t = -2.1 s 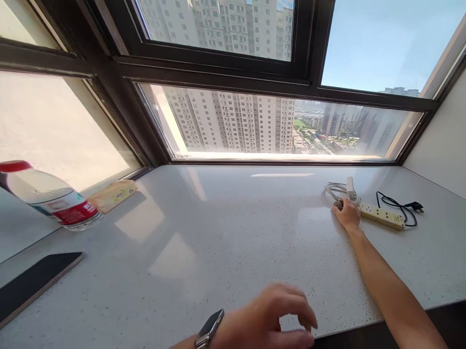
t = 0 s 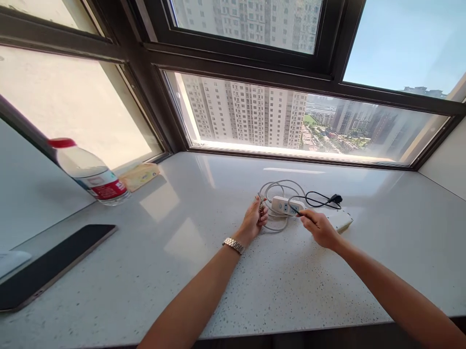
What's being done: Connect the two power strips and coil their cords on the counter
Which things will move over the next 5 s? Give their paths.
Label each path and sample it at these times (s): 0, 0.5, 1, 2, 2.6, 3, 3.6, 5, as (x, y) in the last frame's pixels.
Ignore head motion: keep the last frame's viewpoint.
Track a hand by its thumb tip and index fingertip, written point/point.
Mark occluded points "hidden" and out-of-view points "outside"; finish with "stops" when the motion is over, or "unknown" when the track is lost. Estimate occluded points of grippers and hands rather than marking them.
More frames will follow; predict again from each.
yellowish power strip with black cord: (339, 222) (354, 221) (375, 212) stops
left hand: (262, 195)/(266, 200) (269, 198)/(262, 204) (269, 199)/(263, 205) (269, 199)/(265, 204) (273, 199)/(273, 208) (279, 206)/(276, 208) stops
right hand: (302, 218)/(297, 220) (366, 250)/(375, 257) (320, 219)/(324, 207) (314, 211)/(318, 212) (323, 201)/(326, 207) (312, 207)/(315, 214) (323, 199)/(320, 209) (316, 211)/(322, 216)

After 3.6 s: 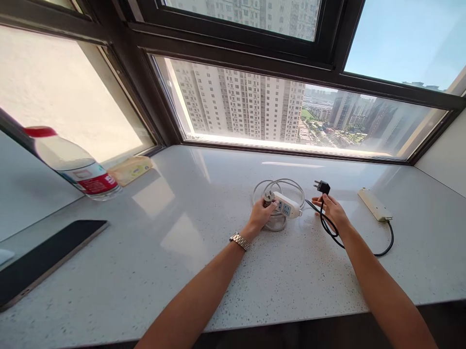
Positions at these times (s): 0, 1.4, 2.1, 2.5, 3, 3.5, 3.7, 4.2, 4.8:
right hand: (324, 192)/(320, 202) (316, 205)/(322, 210) (309, 199)/(315, 201) (307, 194)/(315, 197) (316, 207)/(318, 206) (316, 206)/(315, 205) (317, 204)/(314, 204) (320, 209)/(322, 209) (316, 200)/(311, 201)

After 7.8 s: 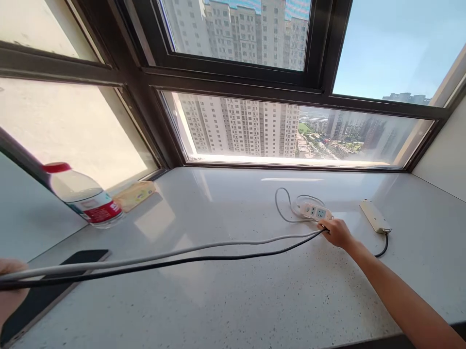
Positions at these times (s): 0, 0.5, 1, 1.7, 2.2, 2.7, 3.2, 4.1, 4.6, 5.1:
white power strip with gray cord: (313, 211) (344, 206) (380, 202) stops
yellowish power strip with black cord: (375, 216) (381, 212) (428, 236) (423, 234) (428, 240) (434, 242) stops
right hand: (316, 224)/(318, 229) (378, 230)/(378, 235) (388, 228)/(390, 221) (282, 252)/(282, 254) (311, 226)/(322, 231) (337, 225)/(341, 225) (264, 267)/(266, 239) (292, 232)/(302, 246) (296, 227)/(307, 244) (304, 221)/(317, 237)

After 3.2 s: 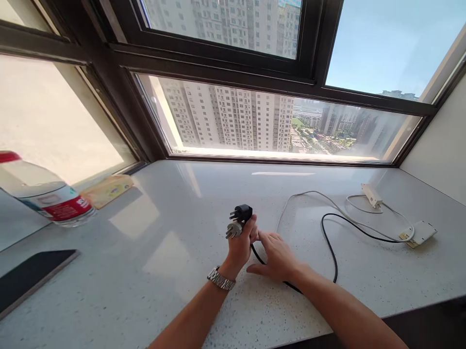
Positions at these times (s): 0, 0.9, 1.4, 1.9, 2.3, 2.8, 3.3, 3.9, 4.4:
yellowish power strip with black cord: (418, 234) (417, 235) (418, 234) (417, 235) (418, 236) (424, 240) (423, 244) (420, 242) (419, 242)
left hand: (255, 214)/(245, 228) (184, 209)/(201, 206) (194, 210)/(207, 205) (189, 212)/(192, 217) (188, 214)/(182, 231) (283, 235)/(275, 243) (295, 235)/(286, 237) (293, 227)/(290, 229) (288, 221)/(287, 224)
right hand: (252, 264)/(255, 235) (281, 227)/(292, 241) (286, 222)/(297, 238) (295, 217)/(307, 232) (292, 221)/(301, 237) (293, 212)/(289, 224) (306, 206)/(297, 206) (308, 210)/(288, 215) (300, 243)/(299, 235)

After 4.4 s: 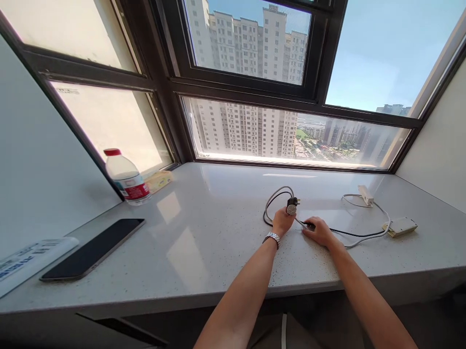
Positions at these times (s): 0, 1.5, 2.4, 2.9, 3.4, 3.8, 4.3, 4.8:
white power strip with gray cord: (366, 196) (365, 195) (365, 196) (360, 191) (353, 192) (353, 189) (352, 191) (354, 194)
yellowish power strip with black cord: (400, 227) (399, 226) (396, 228) (385, 225) (354, 226) (357, 222) (360, 224) (361, 228)
left hand: (293, 213)/(293, 216) (297, 213)/(294, 215) (294, 208)/(292, 213) (290, 203)/(282, 212) (257, 180)/(250, 191) (274, 215)/(267, 224) (271, 211)/(271, 219) (256, 193)/(261, 205)
right hand: (303, 231)/(303, 226) (306, 224)/(313, 228) (296, 218)/(302, 229) (287, 224)/(289, 229) (296, 223)/(295, 227) (300, 219)/(303, 214) (293, 208)/(299, 213) (307, 196)/(309, 210)

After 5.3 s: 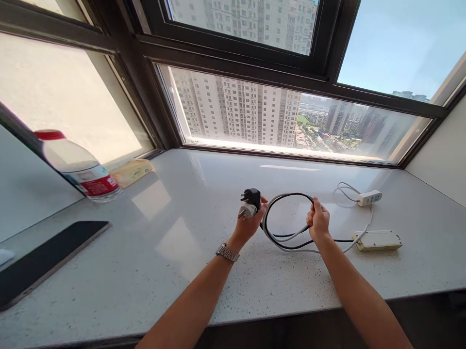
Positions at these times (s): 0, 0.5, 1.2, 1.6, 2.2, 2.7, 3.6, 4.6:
white power strip with gray cord: (369, 198) (369, 198) (368, 199) (368, 198) (370, 197) (370, 198) (370, 197) (351, 196)
yellowish power strip with black cord: (378, 240) (382, 242) (380, 243) (380, 242) (383, 241) (385, 243) (389, 242) (393, 246)
left hand: (269, 206)/(266, 205) (277, 215)/(278, 212) (276, 208)/(275, 210) (272, 203)/(273, 204) (267, 209)/(263, 216) (276, 222)/(268, 223) (278, 222)/(273, 208) (287, 235)/(290, 217)
right hand: (315, 196)/(314, 210) (300, 211)/(297, 220) (283, 223)/(281, 232) (299, 207)/(289, 213) (287, 206)/(283, 222) (281, 218)/(282, 233) (287, 210)/(288, 221) (342, 198)/(345, 195)

